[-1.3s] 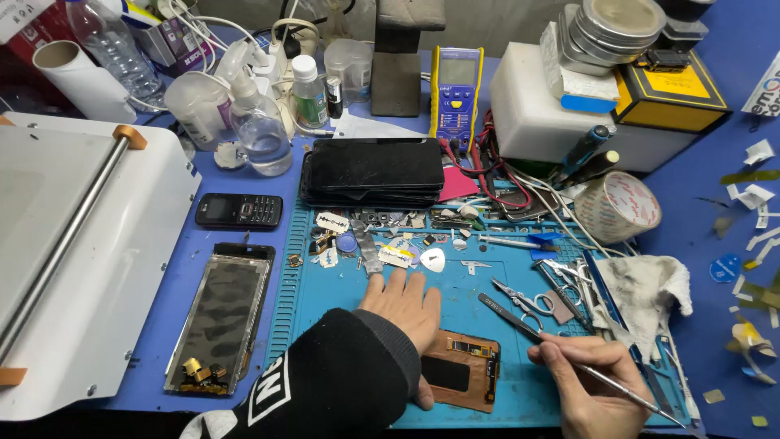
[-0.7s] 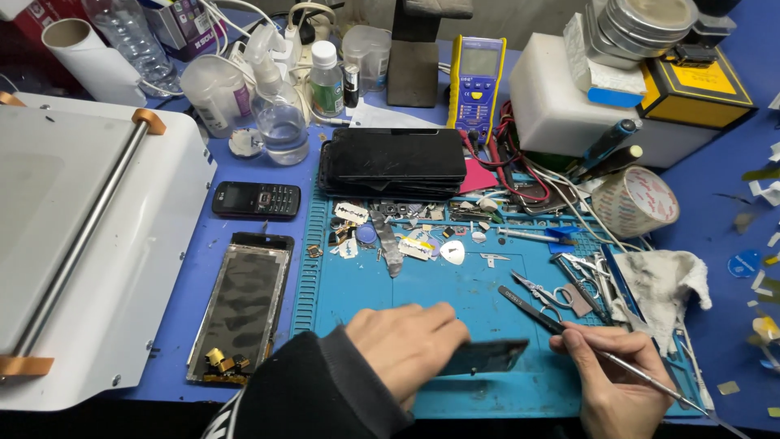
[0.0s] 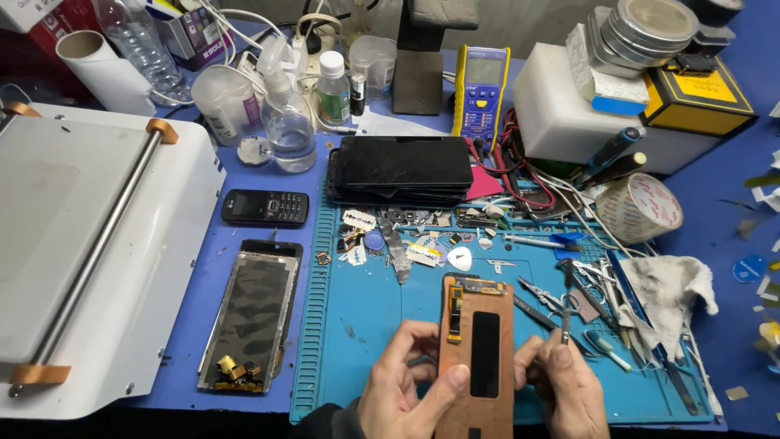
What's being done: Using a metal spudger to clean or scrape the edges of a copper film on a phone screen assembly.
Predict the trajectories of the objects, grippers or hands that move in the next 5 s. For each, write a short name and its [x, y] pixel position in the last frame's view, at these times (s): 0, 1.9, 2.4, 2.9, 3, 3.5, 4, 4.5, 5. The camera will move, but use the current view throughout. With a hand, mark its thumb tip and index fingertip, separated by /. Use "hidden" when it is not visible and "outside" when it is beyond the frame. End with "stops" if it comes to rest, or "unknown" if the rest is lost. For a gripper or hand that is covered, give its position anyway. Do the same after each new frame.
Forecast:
copper-backed phone screen: [475, 363] [500, 349] [484, 373] outside [459, 413] [465, 374] [467, 374] [451, 371] [451, 374]
metal spudger: [565, 322] [578, 311] [554, 324] [540, 378] [623, 353] [643, 354] [639, 381] [599, 360] [583, 361]
right hand: [557, 348]/[533, 359] [520, 333]/[553, 364] [506, 363]/[551, 386] [538, 418]/[570, 423] [590, 370]/[606, 395] [622, 352]/[627, 387] [656, 363]/[641, 370] [562, 358]/[584, 358] [547, 359]/[555, 355]

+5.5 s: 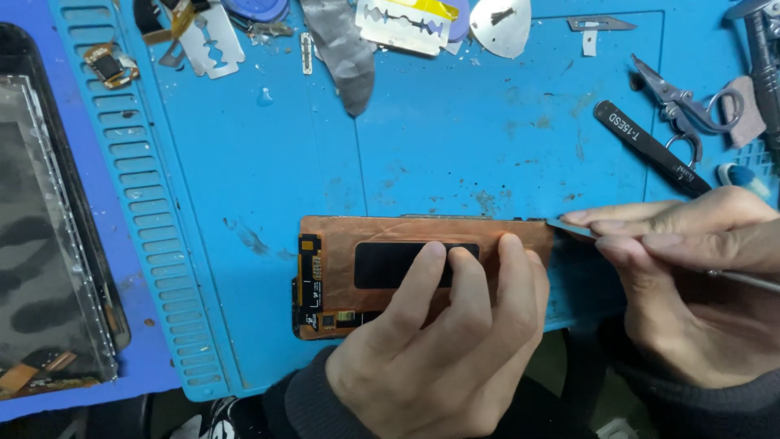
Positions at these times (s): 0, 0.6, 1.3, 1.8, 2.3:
left hand: [493, 278]/[522, 255] [492, 271]/[512, 269] [500, 266]/[513, 259] stops

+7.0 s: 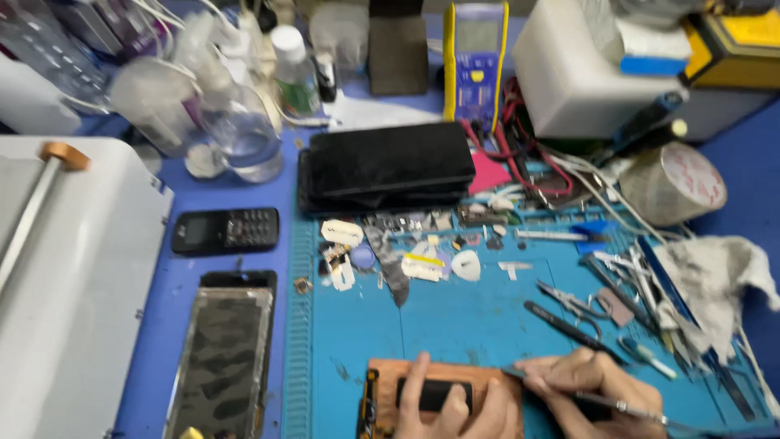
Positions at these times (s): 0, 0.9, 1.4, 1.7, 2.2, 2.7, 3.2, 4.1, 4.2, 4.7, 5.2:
metal spudger: [603, 402] [609, 389] [595, 384] [605, 384] [602, 385] [585, 384] [584, 383] [599, 386] [600, 383] [587, 383] [596, 385]
left hand: [497, 385]/[512, 386] [491, 420]/[501, 402] [492, 412]/[500, 401] [489, 413]/[500, 402] [497, 417]/[503, 409] stops
right hand: [531, 381]/[558, 395] [566, 386]/[598, 377] [554, 383]/[583, 370] [566, 383]/[585, 374] [562, 383]/[580, 380] [550, 385]/[577, 369] [548, 384]/[575, 367] [557, 384]/[578, 376] [561, 382]/[577, 382] [551, 387]/[575, 366] [556, 385]/[573, 377]

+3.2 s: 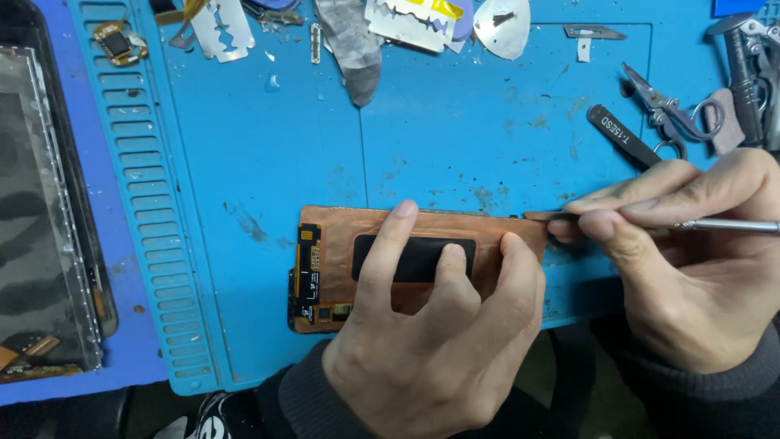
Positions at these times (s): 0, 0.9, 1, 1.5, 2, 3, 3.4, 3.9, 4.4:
metal spudger: [673, 224] [691, 227] [691, 222] [678, 225] [688, 227] [689, 224] [679, 224] [689, 226] [687, 227]
right hand: [596, 218]/[664, 199] [606, 217]/[654, 209] [612, 214]/[643, 215] [599, 222]/[665, 196] [605, 219]/[645, 210] [603, 216]/[638, 215] [600, 219]/[666, 197] [603, 217]/[667, 201] [602, 220]/[656, 209]

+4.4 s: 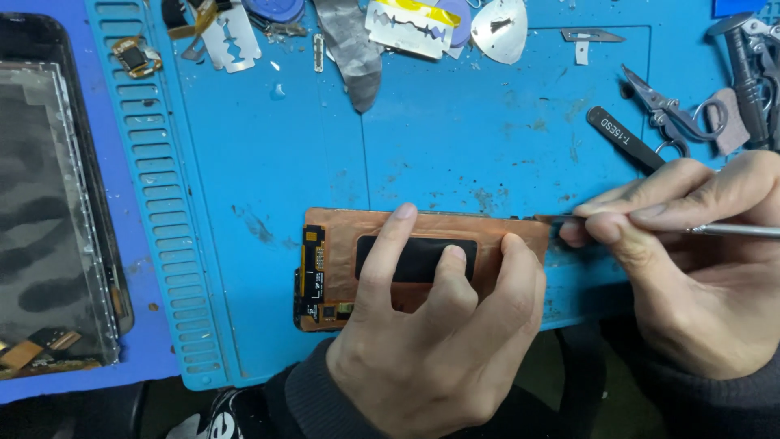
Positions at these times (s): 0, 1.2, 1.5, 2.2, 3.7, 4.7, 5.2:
metal spudger: [686, 227] [677, 230] [693, 227] [728, 218] [699, 226] [714, 207] [709, 204]
right hand: [602, 220]/[656, 209] [591, 233]/[652, 207] [614, 228]/[674, 206] [658, 243]/[708, 214] [652, 240]/[715, 207] [657, 210]/[719, 176] [654, 214]/[721, 190]

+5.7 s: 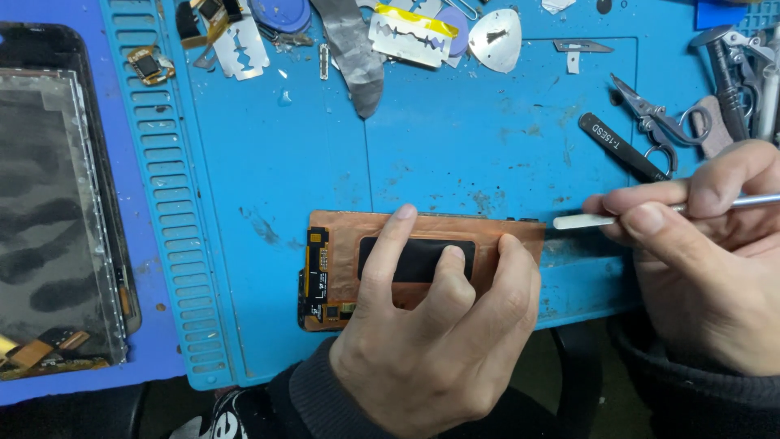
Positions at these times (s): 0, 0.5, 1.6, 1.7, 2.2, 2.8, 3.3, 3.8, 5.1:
metal spudger: [701, 206] [700, 205] [677, 202] [675, 203] [675, 205] [668, 207] [670, 210] [666, 212] [658, 204]
right hand: [648, 211]/[697, 187] [645, 208]/[703, 183] [627, 207]/[674, 176] [624, 204]/[669, 174] [622, 208]/[670, 179] [607, 210]/[645, 206] [611, 210]/[640, 211] [609, 217]/[658, 187] [594, 213]/[661, 187]

